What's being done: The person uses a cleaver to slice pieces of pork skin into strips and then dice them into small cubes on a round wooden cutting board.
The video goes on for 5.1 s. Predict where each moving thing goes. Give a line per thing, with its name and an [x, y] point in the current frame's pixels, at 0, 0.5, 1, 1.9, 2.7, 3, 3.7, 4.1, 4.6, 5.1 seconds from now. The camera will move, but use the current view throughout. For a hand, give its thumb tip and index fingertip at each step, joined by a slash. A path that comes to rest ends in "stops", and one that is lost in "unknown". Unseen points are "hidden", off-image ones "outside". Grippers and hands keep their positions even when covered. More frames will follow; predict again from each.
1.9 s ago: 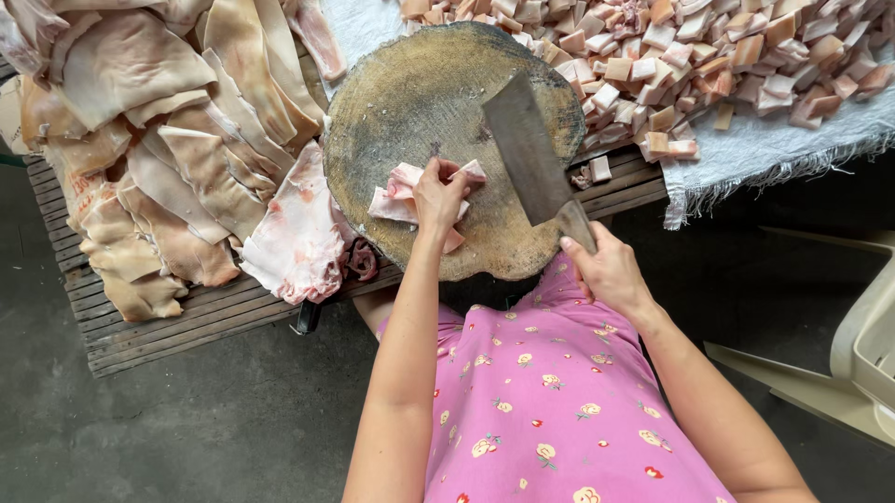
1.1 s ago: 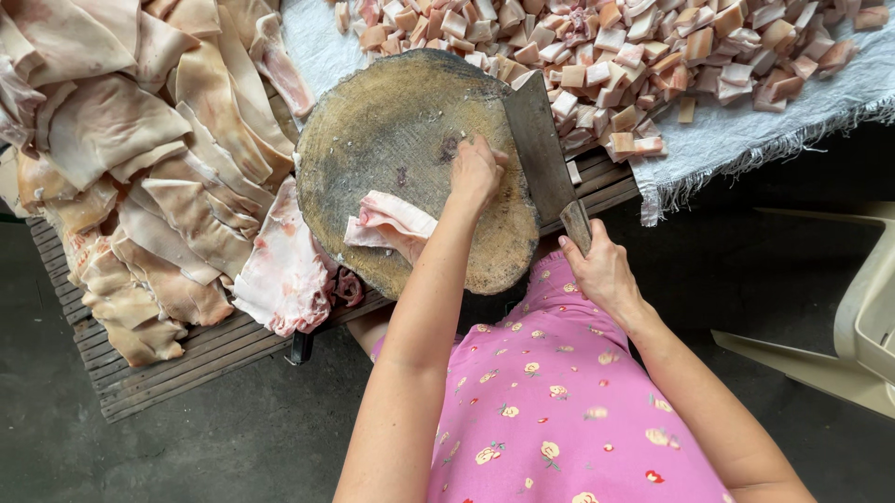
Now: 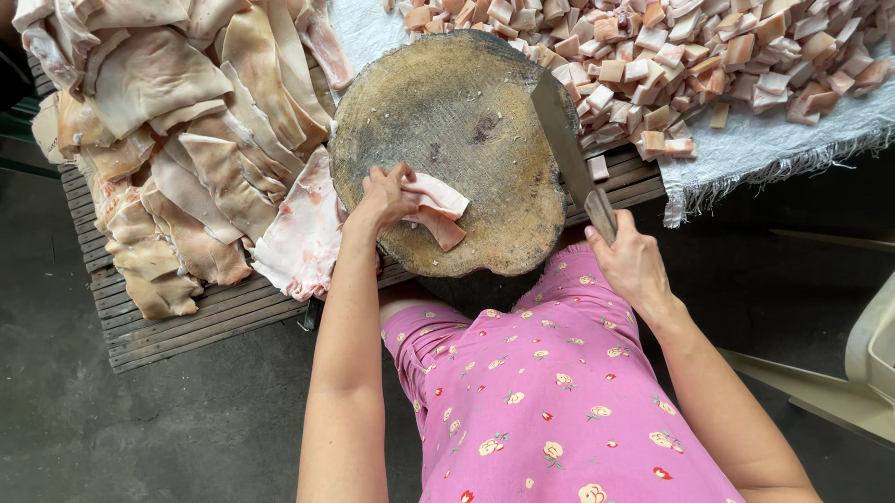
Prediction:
metal cleaver with wooden handle: [569, 151] [570, 152] [571, 151] [505, 143] [510, 140] [487, 100] [479, 167] [493, 113] [516, 154] [520, 152]
long pale pork skin strip: [431, 191] [431, 195] [454, 151] [493, 167] [486, 172] [487, 168] [477, 180] hidden hidden hidden
long pink pork skin strip: [427, 210] [427, 210] [427, 210] [427, 210] [427, 210] [427, 210] [427, 210] [427, 210] [388, 208] [361, 159]
left hand: [416, 211]/[411, 178] [426, 207]/[406, 186] [451, 162]/[437, 149] [464, 183]/[461, 173] [467, 181]/[461, 177] [470, 180]/[470, 181] [471, 184]/[463, 178] [435, 193]/[428, 167] [408, 213]/[402, 197] [435, 171]/[435, 161]
right hand: [589, 230]/[609, 221] [593, 237]/[612, 228] [594, 237]/[614, 228] [538, 213]/[559, 205] [543, 211]/[558, 200] [524, 201]/[536, 191] [513, 230]/[534, 218] [536, 213]/[550, 207] [554, 226]/[571, 223] [555, 227]/[574, 222]

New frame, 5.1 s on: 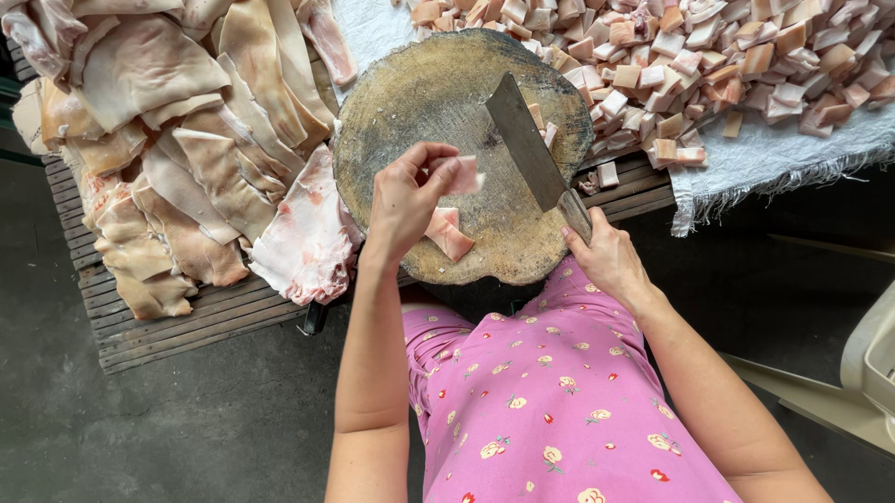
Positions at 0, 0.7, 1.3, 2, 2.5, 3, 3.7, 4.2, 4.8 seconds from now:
metal cleaver with wooden handle: [533, 154] [498, 142] [489, 151] [479, 137] [458, 169] [588, 114] [595, 111] [705, 46] [587, 117]
long pink pork skin strip: [456, 173] [467, 167] [452, 179] [446, 182] [436, 194] hidden hidden hidden hidden
handful of pork skin cubes: [541, 124] [541, 124] [541, 124] [541, 124] [541, 124] [510, 134] [592, 86] outside hidden
left hand: [450, 170]/[450, 160] [449, 183]/[447, 177] [450, 178]/[448, 177] [450, 175]/[452, 173] [445, 178]/[440, 177] [480, 148]/[463, 137] [572, 134]/[564, 104] [532, 43]/[523, 28] [541, 60]/[534, 56]
right hand: [565, 230]/[584, 226] [529, 211]/[549, 204] [523, 219]/[540, 216] [522, 217]/[537, 203] [502, 234]/[519, 226] [594, 195]/[598, 203] [590, 198]/[604, 198] [665, 150]/[682, 149] [587, 205]/[607, 197]

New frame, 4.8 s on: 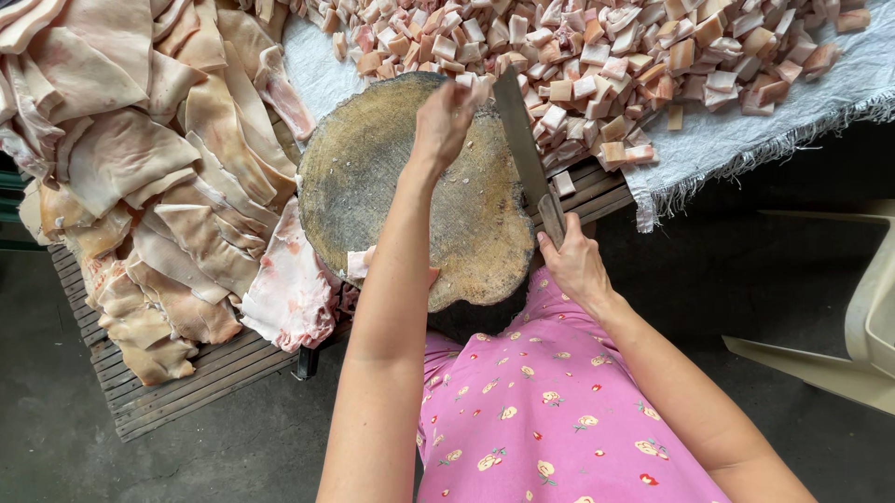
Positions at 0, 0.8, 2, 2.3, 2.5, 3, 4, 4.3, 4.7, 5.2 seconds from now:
metal cleaver with wooden handle: [524, 151] [500, 174] [434, 186] [411, 140] [421, 197] [405, 154] [530, 163] [528, 160] [527, 161] [496, 178]
pinkish-orange pork skin strip: [432, 275] [420, 267] [419, 212] [436, 202] [432, 203] [429, 208] hidden hidden hidden hidden
white pork skin strip with red spot: [358, 264] [358, 264] [358, 264] [358, 264] [358, 264] [358, 264] [358, 264] [358, 264] [358, 264] [389, 265]
handful of pork skin cubes: hidden hidden hidden hidden hidden [438, 200] [452, 189] [454, 124] hidden hidden
left hand: [471, 104]/[465, 100] [406, 268]/[408, 244] [393, 225]/[393, 222] [408, 221]/[408, 219] [403, 219]/[405, 214] [412, 216]/[413, 212] [470, 195]/[477, 185] [468, 132]/[472, 114] [413, 162]/[412, 138] [388, 274]/[375, 262]
right hand: [540, 235]/[559, 223] [530, 244]/[548, 225] [482, 244]/[502, 234] [464, 236]/[481, 223] [465, 252]/[483, 240] [457, 252]/[475, 236] [548, 243]/[565, 240] [548, 241]/[565, 239] [545, 239]/[563, 234] [529, 250]/[549, 239]

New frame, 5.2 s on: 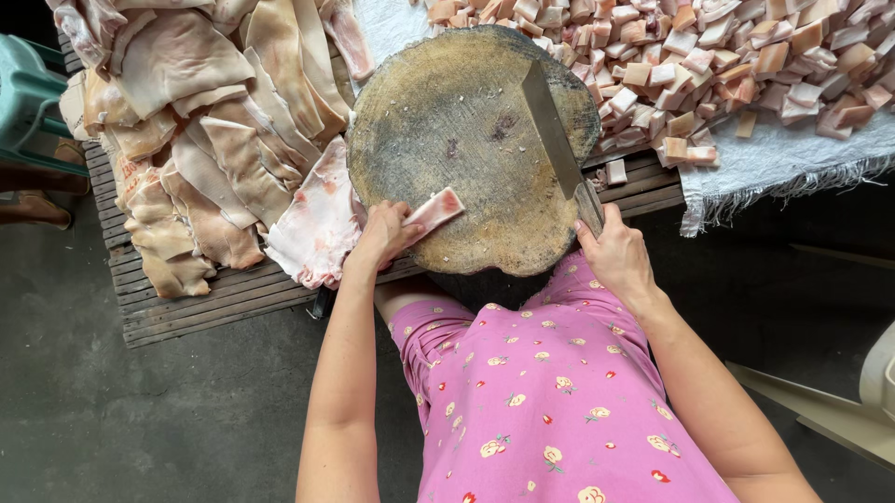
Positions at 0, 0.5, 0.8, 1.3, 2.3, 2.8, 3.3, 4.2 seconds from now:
metal cleaver with wooden handle: [557, 144] [518, 145] [487, 109] [506, 94] [495, 142] [476, 168] [572, 145] [575, 156]
white pork skin strip with red spot: [431, 214] [467, 174] [473, 179] [480, 175] [471, 182] [467, 180] hidden hidden
handful of pork skin cubes: hidden hidden hidden hidden [501, 145] [501, 145] [492, 152] outside
left hand: [422, 226]/[411, 213] [448, 179]/[438, 172] [446, 188]/[439, 184] [457, 181]/[454, 181] [462, 177]/[465, 173] [465, 179]/[458, 174] [475, 159]/[457, 140] outside
right hand: [576, 222]/[597, 215] [554, 229]/[568, 210] [524, 216]/[538, 197] [536, 208]/[551, 193] [535, 229]/[551, 218] [517, 237]/[537, 226] [599, 216]/[596, 229] [584, 237]/[591, 247]

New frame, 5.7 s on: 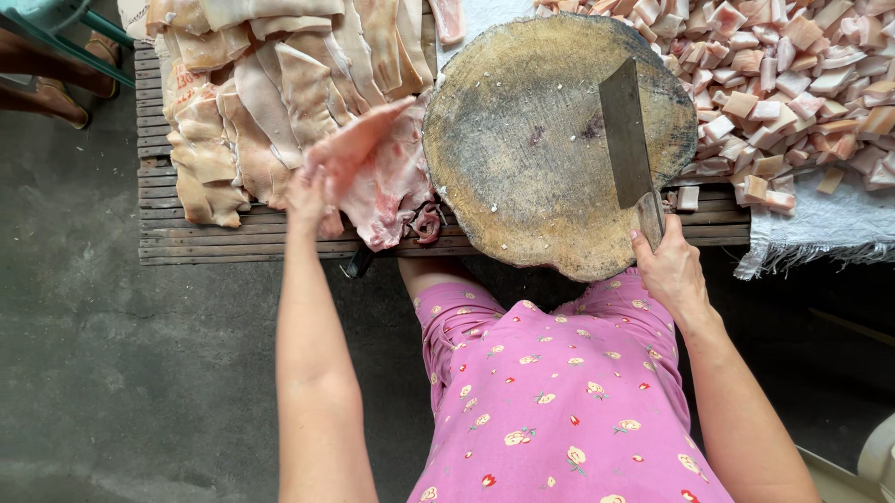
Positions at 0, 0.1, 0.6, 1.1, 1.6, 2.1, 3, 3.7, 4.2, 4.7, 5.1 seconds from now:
metal cleaver with wooden handle: [629, 145] [631, 143] [640, 144] [656, 152] [593, 167] [663, 190] [664, 185] [588, 167] [580, 221] [558, 188] [575, 225]
large pink-white pork skin slab: [350, 147] [337, 139] [414, 130] [552, 142] [547, 142] [530, 143] [521, 141] [513, 139] [513, 134] [512, 136] [515, 142]
left hand: [324, 167]/[325, 171] [303, 153]/[312, 151] [425, 88]/[430, 77] [484, 163]/[480, 161] [514, 147]/[508, 156] [563, 187]/[549, 153] [579, 188]/[577, 187] [549, 190]/[547, 189] [541, 190]/[538, 187] [527, 210]/[524, 203] [495, 221]/[492, 210]
right hand: [632, 228]/[655, 222] [635, 231]/[657, 229] [639, 230]/[659, 227] [659, 238]/[676, 231] [604, 251]/[621, 235] [656, 278]/[674, 269] [658, 273]/[671, 265] [599, 256]/[613, 239] [607, 298]/[620, 279] [597, 258]/[611, 244] [612, 308]/[621, 285]

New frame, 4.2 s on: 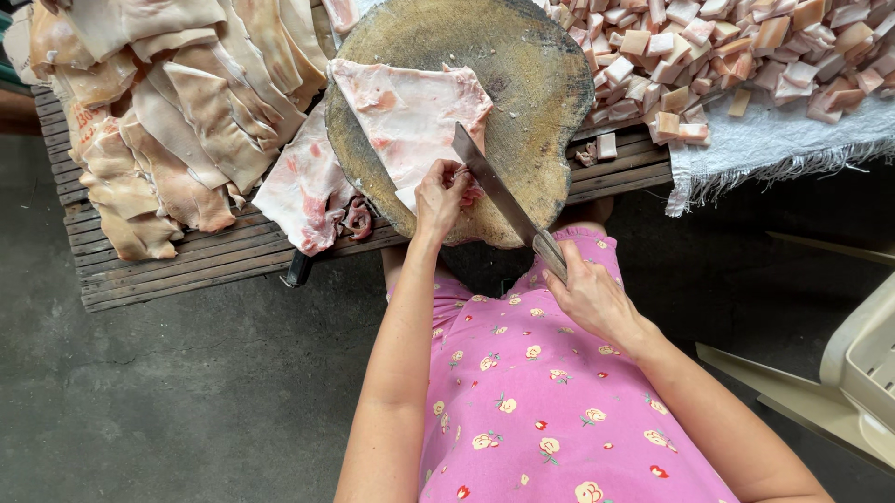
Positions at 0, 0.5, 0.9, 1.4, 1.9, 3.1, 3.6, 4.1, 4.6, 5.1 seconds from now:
metal cleaver with wooden handle: [505, 198] [477, 168] [502, 202] [458, 196] [540, 147] [524, 123] [479, 122] [455, 39] [527, 56] [555, 159]
large pink-white pork skin slab: [415, 123] [412, 127] [415, 133] [427, 138] [427, 138] [427, 138] [436, 151] [438, 165] [438, 161] [438, 149]
small pink fat trimming: hidden hidden [421, 216] [435, 237] [352, 223] [364, 222] hidden hidden hidden hidden
left hand: [466, 172]/[464, 168] [456, 196]/[453, 188] [427, 214]/[422, 203] [439, 236]/[436, 232] [347, 224]/[346, 213] [407, 153]/[409, 136] [427, 107]/[410, 80] [447, 129]/[442, 107] [420, 138]/[424, 121] [415, 118]/[422, 90]
right hand: [546, 272]/[556, 249] [530, 233]/[543, 214] [554, 279]/[560, 254] [500, 265]/[512, 240] [561, 235]/[580, 219] [550, 214]/[564, 193] [507, 198]/[530, 171] [491, 128]/[510, 120] [543, 210]/[565, 184] [586, 244]/[600, 228]

